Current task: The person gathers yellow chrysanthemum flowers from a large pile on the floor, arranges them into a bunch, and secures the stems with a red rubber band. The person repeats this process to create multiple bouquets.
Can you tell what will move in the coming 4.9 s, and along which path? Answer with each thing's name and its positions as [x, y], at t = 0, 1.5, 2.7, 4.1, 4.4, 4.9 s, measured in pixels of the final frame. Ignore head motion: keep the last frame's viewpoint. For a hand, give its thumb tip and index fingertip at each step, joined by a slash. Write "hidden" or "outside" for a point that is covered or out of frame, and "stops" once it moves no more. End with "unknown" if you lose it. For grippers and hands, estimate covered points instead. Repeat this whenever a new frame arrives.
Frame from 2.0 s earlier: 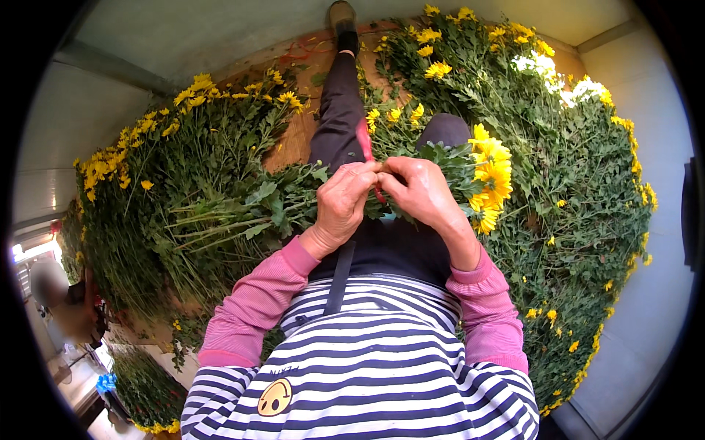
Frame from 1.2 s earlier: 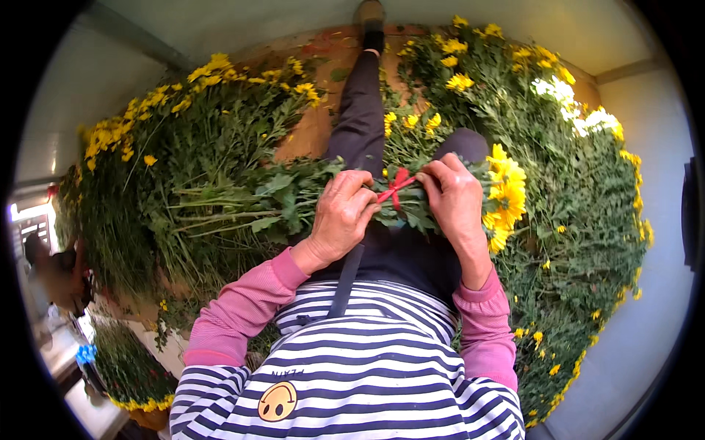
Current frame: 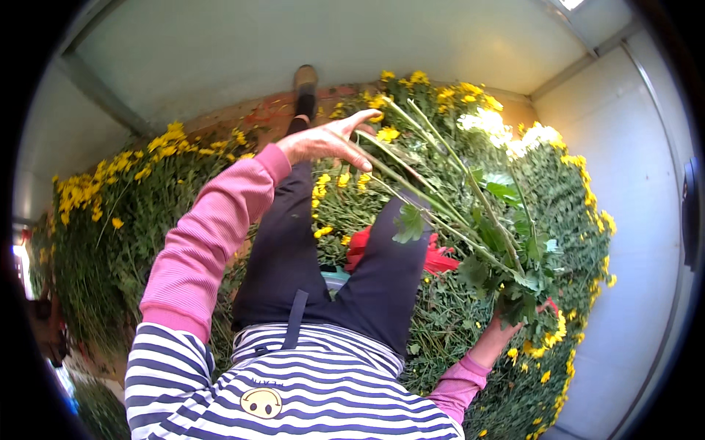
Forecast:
bouquet of yellow chrysanthemums: [501, 258] [534, 360] outside hidden hidden hidden
red ribbon tie: [548, 307] [513, 419] outside hidden hidden hidden
left hand: [367, 165]/[377, 112] [490, 231]/[502, 197] [361, 171]/[359, 167] [342, 253]/[346, 243] [351, 291]/[356, 278] [365, 292]/[367, 280]
right hand: [539, 297]/[537, 280] [520, 405]/[526, 387] outside [449, 428]/[458, 428] [424, 237]/[441, 213] [383, 256]/[389, 228]

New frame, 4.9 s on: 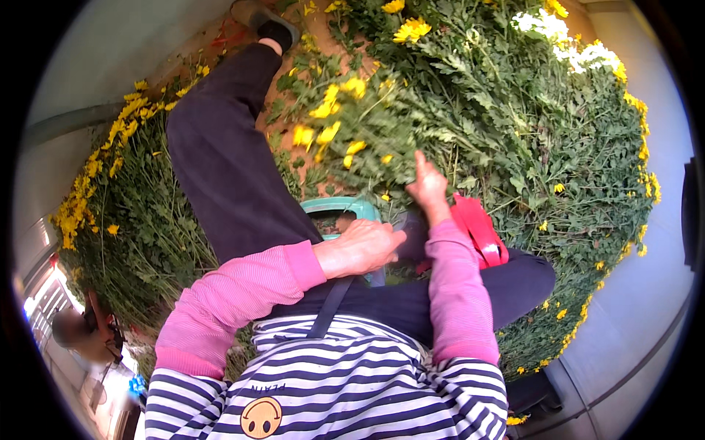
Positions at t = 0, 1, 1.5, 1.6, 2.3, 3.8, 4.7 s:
left hand: [390, 260]/[393, 242] [417, 240]/[409, 227] [383, 269]/[387, 262] [390, 275]/[396, 268] [422, 251]/[429, 244] [412, 140]/[428, 118] [420, 106]/[423, 111]
right hand: [412, 183]/[419, 149] [429, 147]/[440, 135] [417, 139]/[422, 134] [433, 125]/[438, 119] [386, 69]/[401, 62] [472, 110]/[480, 94] [450, 159]/[451, 155]

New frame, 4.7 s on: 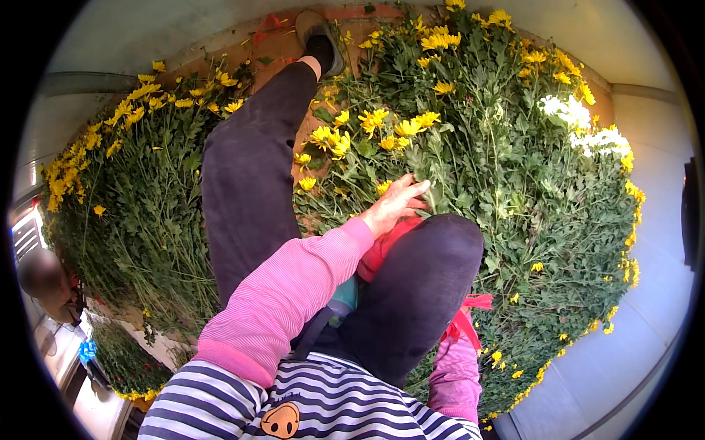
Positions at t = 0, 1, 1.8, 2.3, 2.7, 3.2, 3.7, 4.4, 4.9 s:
bunch of yellow chrysanthemums: [416, 170] [413, 177] [410, 156] [410, 147] [404, 155] [412, 146] [424, 132] [404, 120] [362, 99]
left hand: [428, 181]/[429, 182] [418, 191]/[420, 189] [414, 157]/[424, 164] [419, 151]/[433, 152] [432, 167]/[426, 162] [420, 144]/[429, 145] [421, 139]/[434, 138] [411, 87]/[425, 82] [284, 13]/[300, 9]
right hand: [442, 233]/[444, 229] [429, 233]/[428, 224] [469, 163]/[484, 155] [481, 201]/[484, 189] [443, 212]/[440, 208] [460, 237]/[457, 234] [444, 253]/[436, 250] [444, 275]/[435, 275] [483, 285]/[495, 290]

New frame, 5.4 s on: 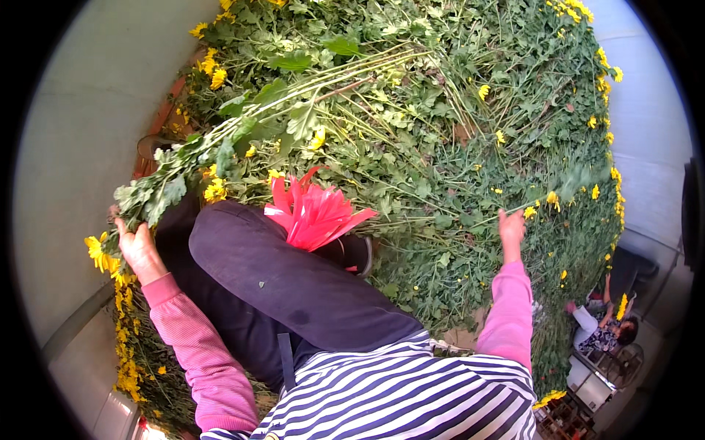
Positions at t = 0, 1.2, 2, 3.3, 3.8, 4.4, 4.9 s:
bunch of yellow chrysanthemums: [182, 170] [139, 193] [154, 177] [155, 257] [153, 256] [156, 252] [163, 251]
yellow chrysanthemum stem: hidden hidden hidden [297, 137] [253, 172] hidden hidden
left hand: [119, 214]/[123, 204] [122, 184]/[121, 165] [145, 181]/[149, 159] [136, 251]/[148, 252] [137, 247]/[145, 246] [138, 245]/[147, 239] [141, 239]/[148, 236]
right hand: [506, 204]/[515, 203] [346, 74]/[346, 27] [233, 161]/[243, 159] [296, 145]/[294, 141] [248, 168]/[247, 174] [338, 159]/[339, 151] [300, 176]/[300, 163]

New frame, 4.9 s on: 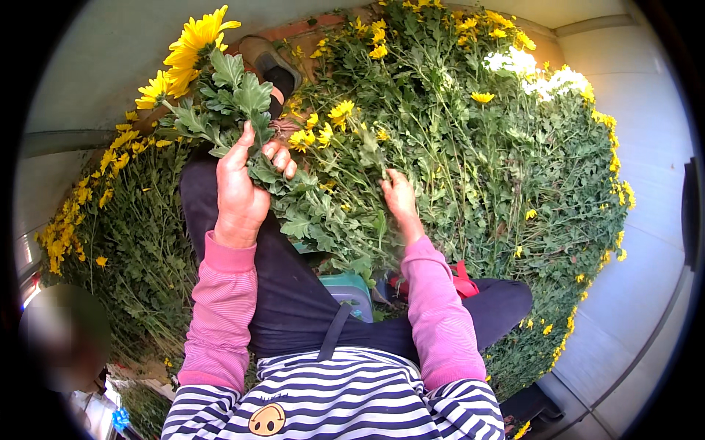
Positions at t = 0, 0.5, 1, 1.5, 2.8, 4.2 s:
bunch of yellow chrysanthemums: [264, 159] [275, 144] [269, 119] [269, 118] [259, 103] [241, 152]
yellow chrysanthemum stems: hidden [418, 126] [455, 59] [413, 82] hidden hidden
left hand: [245, 125]/[261, 131] [258, 118]/[278, 124] [266, 107]/[292, 109] [269, 105]/[296, 104] [265, 103]/[289, 96] [219, 121]/[238, 135]
right hand: [380, 183]/[385, 173] [416, 166]/[419, 151] [454, 107]/[454, 84] [440, 118]/[440, 97] [337, 189]/[346, 133] [349, 205]/[346, 195]

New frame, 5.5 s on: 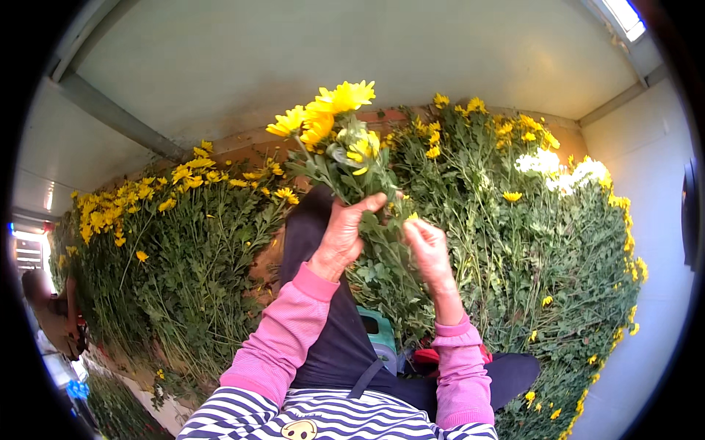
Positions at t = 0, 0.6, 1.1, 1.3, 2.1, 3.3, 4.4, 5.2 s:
bunch of yellow chrysanthemums: [358, 192] [342, 192] [360, 175] [358, 179] [398, 193] [376, 230] [366, 202] [403, 190]
left hand: [382, 193]/[379, 181] [369, 190]/[369, 183] [367, 186]/[370, 173] [380, 187]/[374, 175] [387, 202]/[399, 186] [378, 211]/[380, 227] [375, 192]/[387, 202] [416, 201]/[436, 200]
right hand: [404, 228]/[399, 228] [457, 214]/[442, 202] [399, 220]/[397, 215] [386, 229]/[389, 227] [395, 175]/[394, 148] [421, 292]/[423, 274] [481, 272]/[481, 271] [432, 252]/[430, 237]

